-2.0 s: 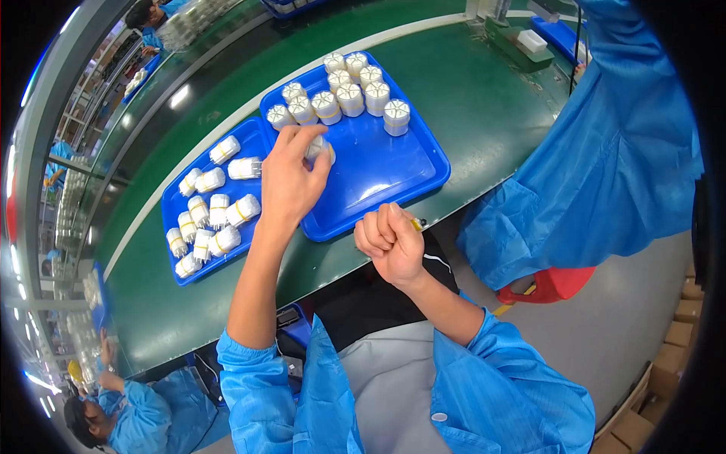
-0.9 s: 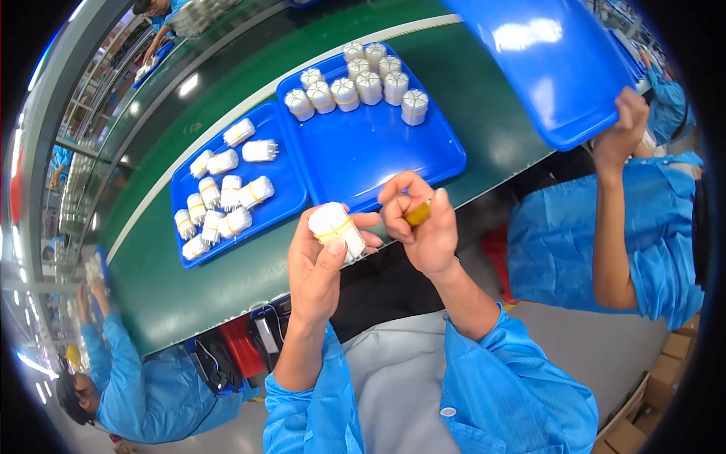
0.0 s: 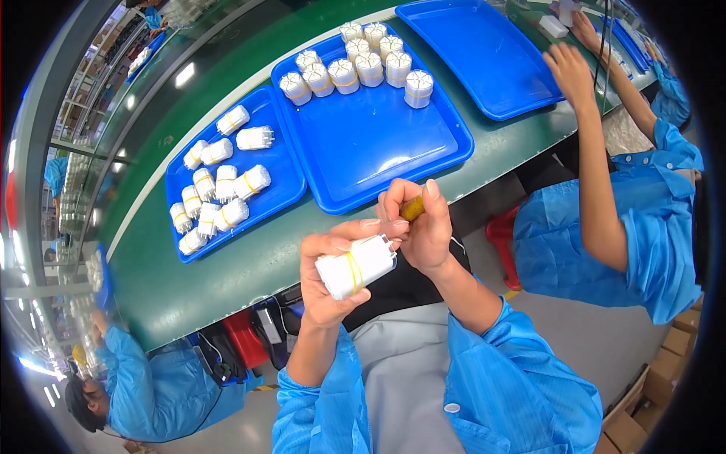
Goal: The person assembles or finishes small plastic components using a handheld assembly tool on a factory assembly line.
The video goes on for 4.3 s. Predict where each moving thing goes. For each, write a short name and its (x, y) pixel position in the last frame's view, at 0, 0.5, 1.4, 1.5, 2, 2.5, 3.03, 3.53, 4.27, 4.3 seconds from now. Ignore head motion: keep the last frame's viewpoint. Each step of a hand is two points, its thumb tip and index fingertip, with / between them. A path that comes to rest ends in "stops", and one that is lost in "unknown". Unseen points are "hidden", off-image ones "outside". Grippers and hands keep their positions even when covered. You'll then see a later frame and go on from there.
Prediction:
yellow-handled screwdriver: (411, 210) (409, 213) (427, 215) (446, 220) (466, 259) (462, 263) (446, 232) (453, 252) (454, 231) (454, 231)
white plastic bundle with yellow band: (355, 267) (389, 283) (372, 269) (370, 270) (361, 266) (376, 270) (374, 260) (369, 264) stops
left hand: (370, 301)/(339, 240) (412, 309)/(392, 278) (371, 268)/(371, 253) (369, 267)/(366, 247) (378, 271)/(350, 241) (395, 279)/(375, 233) (393, 269)/(377, 230) (380, 272)/(375, 236) (353, 254)/(376, 234) (349, 252)/(374, 233)
right hand: (437, 179)/(400, 221) (430, 184)/(394, 225) (460, 187)/(417, 227) (480, 196)/(436, 233) (559, 253)/(496, 276) (553, 260)/(486, 280) (518, 200)/(472, 243) (537, 235)/(478, 265) (527, 195)/(478, 236) (530, 196)/(480, 236)

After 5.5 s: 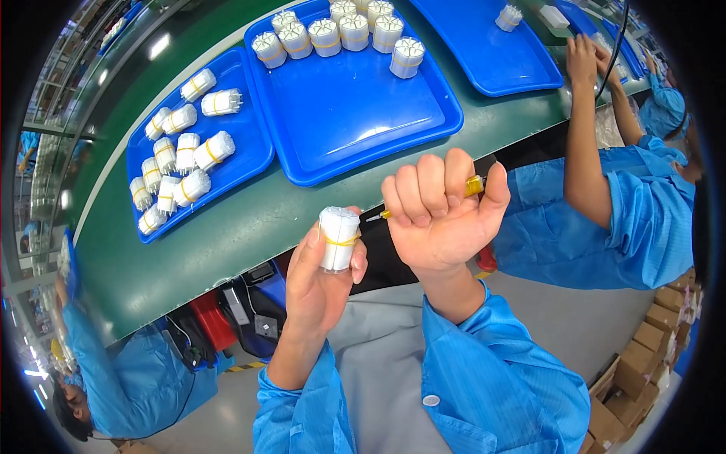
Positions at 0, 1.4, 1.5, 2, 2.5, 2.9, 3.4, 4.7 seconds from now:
yellow-handled screwdriver: (431, 200) (438, 207) (439, 201) (436, 215) (437, 235) (443, 236) (442, 227) (422, 208)
white plastic bundle with yellow band: (338, 238) (348, 245) (348, 246) (345, 256) (349, 267) (349, 270) (349, 265) (346, 259)
left hand: (307, 226)/(353, 210) (323, 236)/(352, 210) (321, 235)/(357, 210) (328, 258)/(358, 217) (370, 285)/(355, 233) (380, 282)/(356, 239) (378, 268)/(357, 234) (351, 264)/(362, 226)
right hand: (508, 163)/(459, 203) (526, 177)/(470, 213) (523, 171)/(470, 208) (523, 181)/(467, 223) (533, 200)/(469, 247) (520, 200)/(457, 255) (505, 174)/(454, 239) (496, 158)/(446, 211)

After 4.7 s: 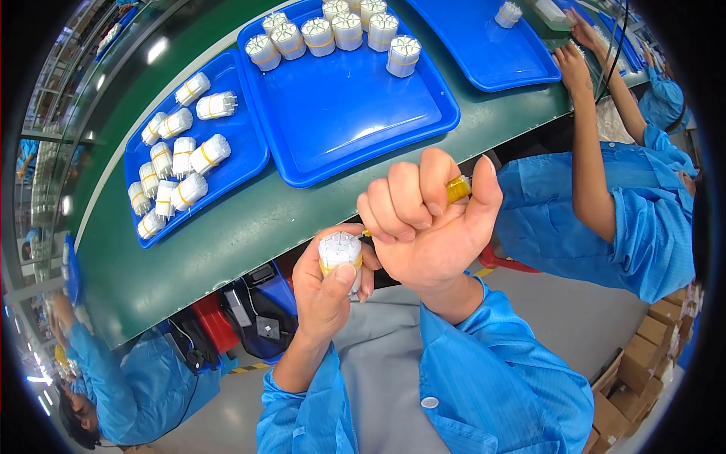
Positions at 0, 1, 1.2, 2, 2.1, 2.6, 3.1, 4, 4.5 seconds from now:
yellow-handled screwdriver: (417, 209) (410, 182) (395, 175) (412, 165) (411, 164) (423, 160) (450, 181) (453, 198) (469, 216)
white plastic bundle with yellow band: (341, 261) (213, 216) (124, 164) (140, 154) stops
white plastic bundle with yellow band: (319, 36) (319, 36) (319, 36) (323, 36) (324, 57) (337, 114) (331, 198) (341, 242) (356, 241)
left hand: (346, 267)/(358, 227) (230, 216)/(207, 184) (134, 159)/(119, 147) (334, 44)/(324, 21) (340, 60)/(334, 42) (327, 112)/(322, 94) (360, 209)/(348, 165) (313, 253)/(372, 202) (332, 258)/(386, 209)
right hand: (493, 155)/(442, 211) (474, 135)/(434, 181) (444, 128)/(413, 172) (432, 136)/(407, 177) (426, 139)/(403, 179) (384, 153)/(384, 117) (437, 172)/(406, 149) (493, 174)/(451, 211) (540, 200)/(478, 231)

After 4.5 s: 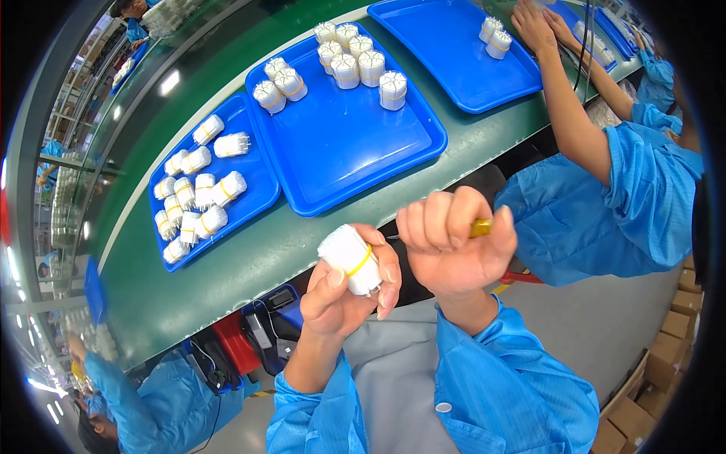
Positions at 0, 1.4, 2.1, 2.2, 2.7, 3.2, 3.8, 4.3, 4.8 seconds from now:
yellow-handled screwdriver: (448, 232) (452, 222) (453, 237) (453, 238) (453, 264) (442, 296) (432, 299) (427, 282) (425, 287)
white plastic bundle with yellow band: (352, 260) (351, 272) (356, 300) (365, 304) (364, 291) (349, 282) (356, 284) stops
left hand: (329, 274)/(377, 231) (320, 290)/(371, 233) (365, 329)/(347, 290) (378, 332)/(359, 298) (371, 285)/(375, 284) (355, 282)/(361, 262) (361, 280)/(364, 265) (360, 272)/(362, 260) (368, 270)/(358, 262)
right hand: (513, 209)/(460, 244) (536, 181)/(489, 226) (542, 199)/(488, 245) (543, 200)/(489, 246) (563, 237)/(500, 272) (555, 299)/(484, 317) (534, 331)/(464, 329) (511, 264)/(460, 296) (521, 305)/(460, 313)

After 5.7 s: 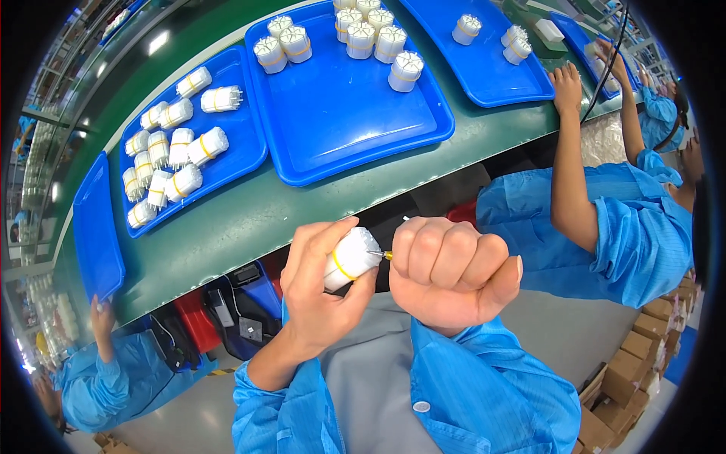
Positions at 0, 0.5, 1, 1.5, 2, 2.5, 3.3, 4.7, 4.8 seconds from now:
yellow-handled screwdriver: (433, 260) (429, 244) (426, 248) (423, 252) (415, 237) (423, 233) (423, 240) (432, 230) (439, 232)
white plastic bundle with yellow band: (351, 258) (343, 253) (343, 256) (340, 252) (341, 251) (331, 256) (334, 262) (206, 130) (198, 120)
left hand: (365, 261)/(354, 219) (361, 261)/(348, 220) (365, 265)/(352, 220) (334, 252)/(354, 224) (322, 242)/(351, 220) (313, 255)/(346, 220) (303, 253)/(353, 221) (253, 75)/(230, 50) (283, 54)/(261, 32)
right hand: (529, 265)/(468, 285) (499, 215)/(458, 257) (500, 258)/(450, 286) (505, 237)/(458, 272) (482, 197)/(449, 246) (504, 202)/(464, 246) (498, 208)/(459, 253) (491, 196)/(461, 235) (496, 204)/(466, 242)

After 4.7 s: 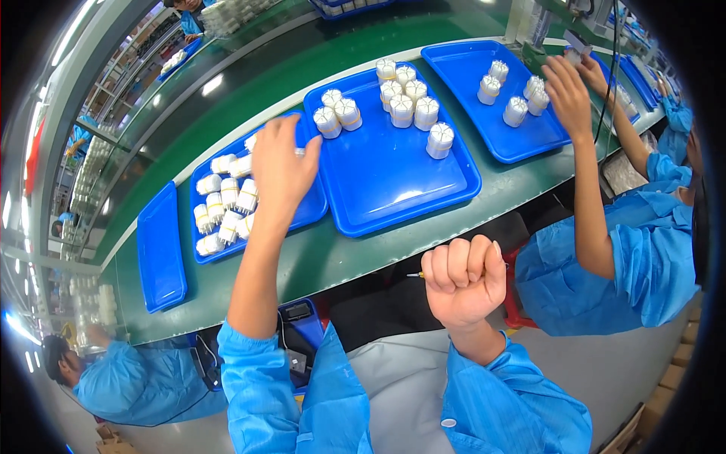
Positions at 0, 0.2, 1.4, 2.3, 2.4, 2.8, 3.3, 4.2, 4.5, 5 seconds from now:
yellow-handled screwdriver: (454, 274) (460, 275) (410, 273) (431, 266) (433, 268) (441, 269) (443, 269) (438, 269) stops
white plastic bundle with yellow band: (327, 123) (326, 118) (329, 265) (349, 291) (349, 293) (362, 312) (375, 323) (359, 291) (353, 289) (357, 298)
left hand: (314, 142)/(293, 119) (337, 123)/(317, 102) (327, 272)/(317, 251) (352, 292)/(370, 272) (349, 295)/(370, 274) (375, 341)/(368, 286) (396, 308)/(383, 299) (359, 295)/(359, 262) (370, 297)/(354, 265) (355, 304)/(369, 277)
right hand: (500, 244)/(478, 278) (505, 251)/(482, 283) (373, 282)/(372, 247) (434, 254)/(409, 261) (437, 254)/(415, 268) (453, 252)/(430, 275) (455, 255)/(431, 275) (451, 255)/(428, 276) stops

